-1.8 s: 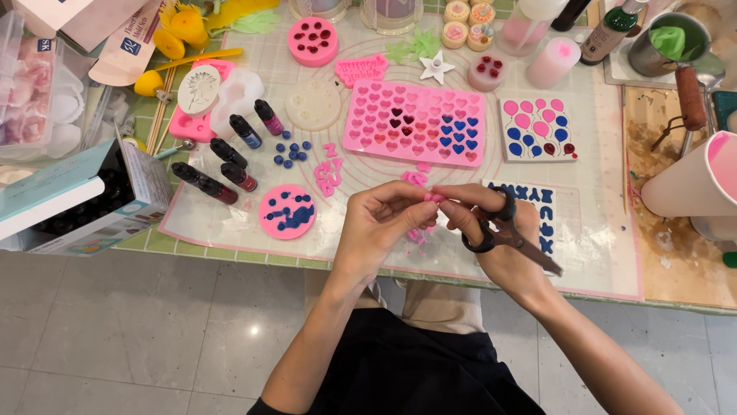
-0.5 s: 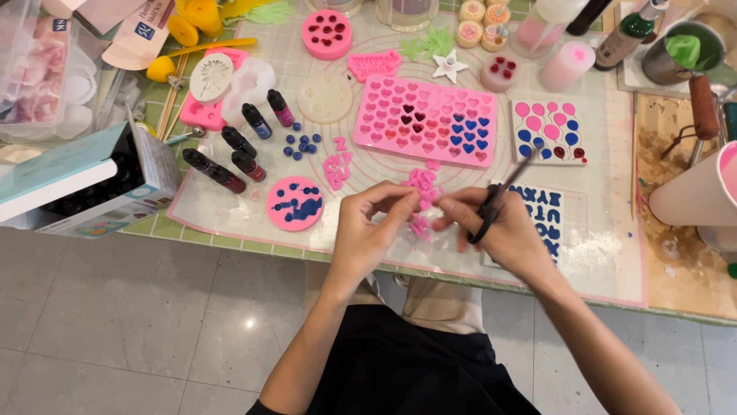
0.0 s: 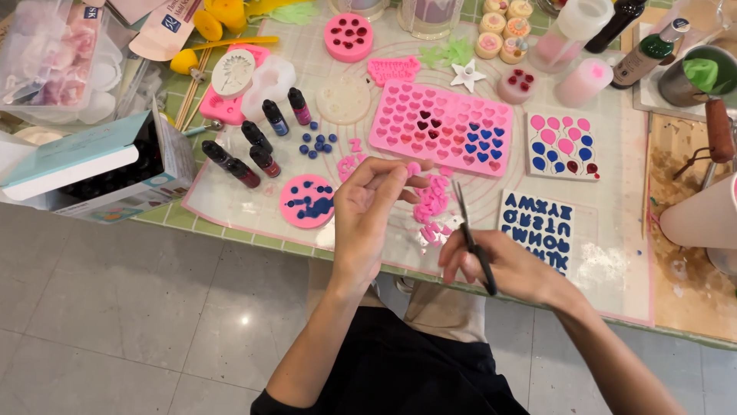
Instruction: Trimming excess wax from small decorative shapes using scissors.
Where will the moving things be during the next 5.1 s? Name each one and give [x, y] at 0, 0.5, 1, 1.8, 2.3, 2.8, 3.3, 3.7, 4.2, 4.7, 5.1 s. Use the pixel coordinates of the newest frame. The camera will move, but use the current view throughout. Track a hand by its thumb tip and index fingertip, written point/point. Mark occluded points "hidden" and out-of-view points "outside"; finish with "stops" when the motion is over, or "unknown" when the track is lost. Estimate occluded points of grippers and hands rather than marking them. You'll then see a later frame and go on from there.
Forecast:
black-handled scissors: [468, 231] [466, 234] [468, 228] [466, 236] [459, 240] [459, 236] [457, 235] [459, 237] [459, 239] [494, 220] [505, 232]
small pink wax letter: [413, 169] [448, 200] [436, 202] [428, 189] [440, 189] [443, 185] [443, 184] [442, 184] [442, 185] [432, 186] [448, 199]
left hand: [402, 173]/[416, 170] [433, 200]/[443, 197] [423, 202]/[429, 197] [423, 195]/[429, 190] [430, 190]/[435, 192] [433, 191]/[435, 189] [433, 191]/[435, 186] [432, 191]/[436, 185] [431, 191]/[435, 186] [424, 190]/[432, 190] [438, 203]/[442, 203]
right hand: [461, 255]/[450, 257] [517, 255]/[463, 307] [525, 236]/[483, 289] [499, 250]/[481, 290] [448, 281]/[464, 282] [446, 269]/[461, 277] [443, 266]/[459, 280] [443, 264]/[455, 280] [445, 266]/[459, 284] [457, 244]/[452, 228] [456, 213]/[460, 188]

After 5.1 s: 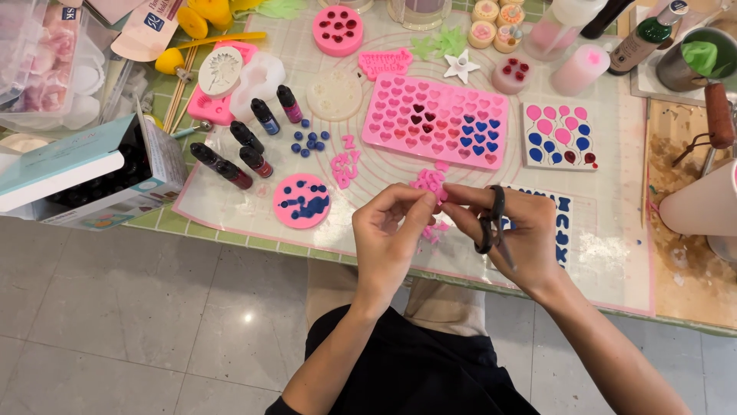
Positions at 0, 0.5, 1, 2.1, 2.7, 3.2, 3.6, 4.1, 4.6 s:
black-handled scissors: [499, 228] [475, 235] [469, 241] [520, 195] [504, 200] [497, 203] [474, 196] [457, 197] [504, 201]
small pink wax letter: [440, 196] [441, 198] [443, 198] [443, 203] [434, 213] [440, 221] [431, 220] [364, 171] [366, 172]
left hand: [430, 201]/[434, 200] [437, 205]/[437, 203] [437, 205]/[439, 201] [434, 211]/[434, 191] [430, 219]/[430, 209] [429, 217]/[433, 210] [421, 219]/[423, 208] [369, 169]/[360, 167] [364, 181]/[368, 164]
right hand: [448, 210]/[451, 185] [448, 208]/[450, 188] [453, 206]/[451, 187] [459, 203]/[451, 206] [447, 209]/[439, 221] [443, 227]/[437, 227] [438, 223]/[425, 222] [460, 225]/[464, 220] [515, 217]/[460, 233]

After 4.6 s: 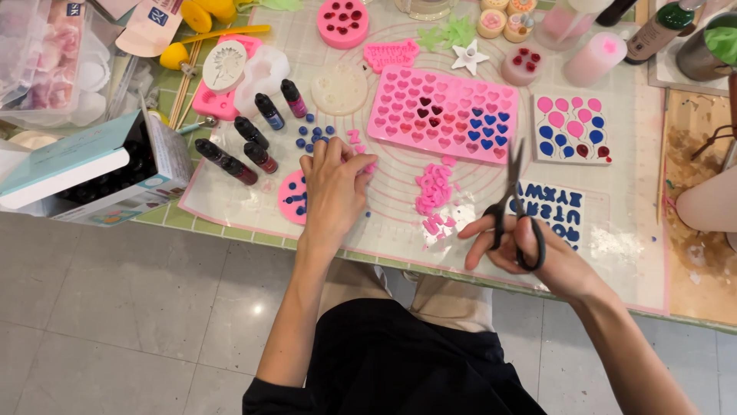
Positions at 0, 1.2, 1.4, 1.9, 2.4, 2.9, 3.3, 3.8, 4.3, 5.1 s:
black-handled scissors: [512, 198] [510, 240] [514, 221] [513, 218] [502, 212] [511, 194] [528, 193] [502, 220] [469, 227] [467, 229]
small pink wax letter: hidden hidden [429, 219] [442, 218] [458, 224] [467, 228] [472, 214] [454, 205] [468, 206] [466, 204]
left hand: [370, 177]/[373, 159] [398, 213]/[401, 213] [420, 227]/[421, 214] [435, 224]/[436, 216] [447, 227]/[451, 223] [435, 225]/[441, 224] [453, 224]/[447, 201] [444, 214]/[445, 204] [457, 214]/[459, 205] [454, 209]/[453, 200]
right hand: [523, 215]/[467, 230] [495, 277]/[500, 278] [525, 257]/[539, 251] [479, 242]/[501, 228] [464, 234]/[480, 220] [473, 233]/[489, 223] [482, 220]/[498, 214] [504, 249]/[477, 250] [482, 277]/[443, 263] [473, 266]/[453, 267]

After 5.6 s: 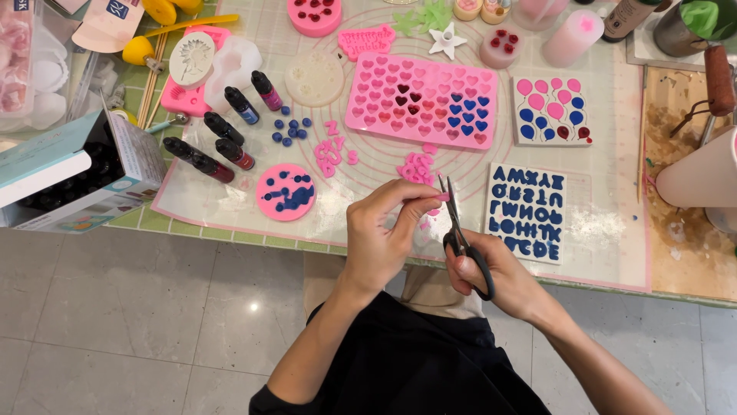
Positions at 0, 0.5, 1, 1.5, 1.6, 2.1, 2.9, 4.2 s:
small pink wax letter: [442, 197] [436, 204] [433, 203] [435, 207] [434, 207] [435, 200] [436, 200] [427, 203]
right hand: [456, 259]/[457, 268] [459, 270]/[468, 278] [443, 273]/[476, 269] [447, 270]/[485, 271] [453, 267]/[473, 273] [452, 266]/[464, 277] [448, 263]/[468, 275] [446, 262]/[456, 274]

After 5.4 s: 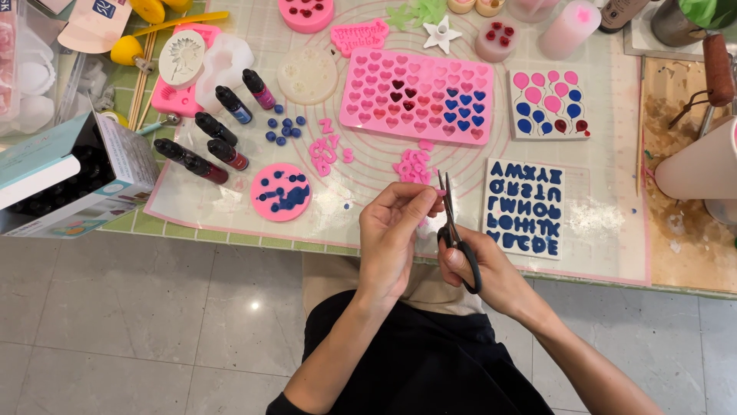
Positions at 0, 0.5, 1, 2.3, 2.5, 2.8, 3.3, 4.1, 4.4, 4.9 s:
black-handled scissors: [450, 225] [455, 227] [457, 227] [484, 184] [486, 185] [482, 188] [487, 198] [466, 215] [463, 226] [526, 221]
small pink wax letter: [440, 193] [439, 195] [441, 194] [446, 216] [444, 216] [439, 215] [438, 227] hidden hidden hidden
left hand: [426, 197]/[428, 189] [425, 196]/[430, 191] [427, 195]/[432, 191] [430, 213]/[430, 207] [437, 221]/[436, 217] [434, 220]/[442, 208] [432, 236]/[429, 234] [383, 159]/[382, 151] [449, 201]/[450, 200] [407, 218]/[409, 214]
right hand: [446, 251]/[447, 261] [453, 254]/[459, 264] [459, 258]/[463, 265] [463, 213]/[446, 233] [454, 212]/[447, 239] [455, 211]/[445, 233] [447, 225]/[447, 247] [517, 209]/[487, 281] [518, 224]/[490, 295] [488, 258]/[525, 259]

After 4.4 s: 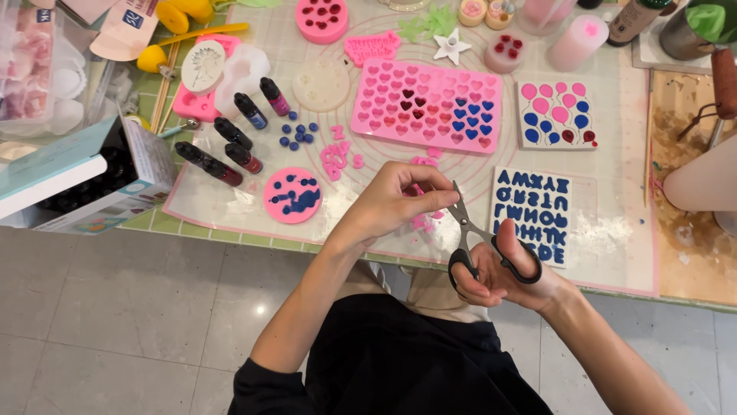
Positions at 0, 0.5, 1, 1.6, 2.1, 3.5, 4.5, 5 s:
black-handled scissors: [466, 226] [530, 223] [512, 223] [521, 186] [521, 185] [455, 234] [457, 226] [461, 235]
small pink wax letter: hidden [417, 219] [421, 217] [461, 217] [464, 231] [450, 202] stops
left hand: [453, 201]/[454, 200] [413, 218]/[415, 214] [420, 223]/[416, 212] [448, 232]/[456, 212] [452, 233]/[453, 230] [438, 202]/[440, 203] [440, 205]/[441, 195] [438, 205]/[440, 197]
right hand: [520, 224]/[492, 294] [491, 259]/[528, 261] [486, 255]/[494, 253] [476, 219]/[471, 222] [477, 227]/[473, 234] [446, 262]/[452, 277] [461, 261]/[448, 274] [462, 262]/[467, 283]

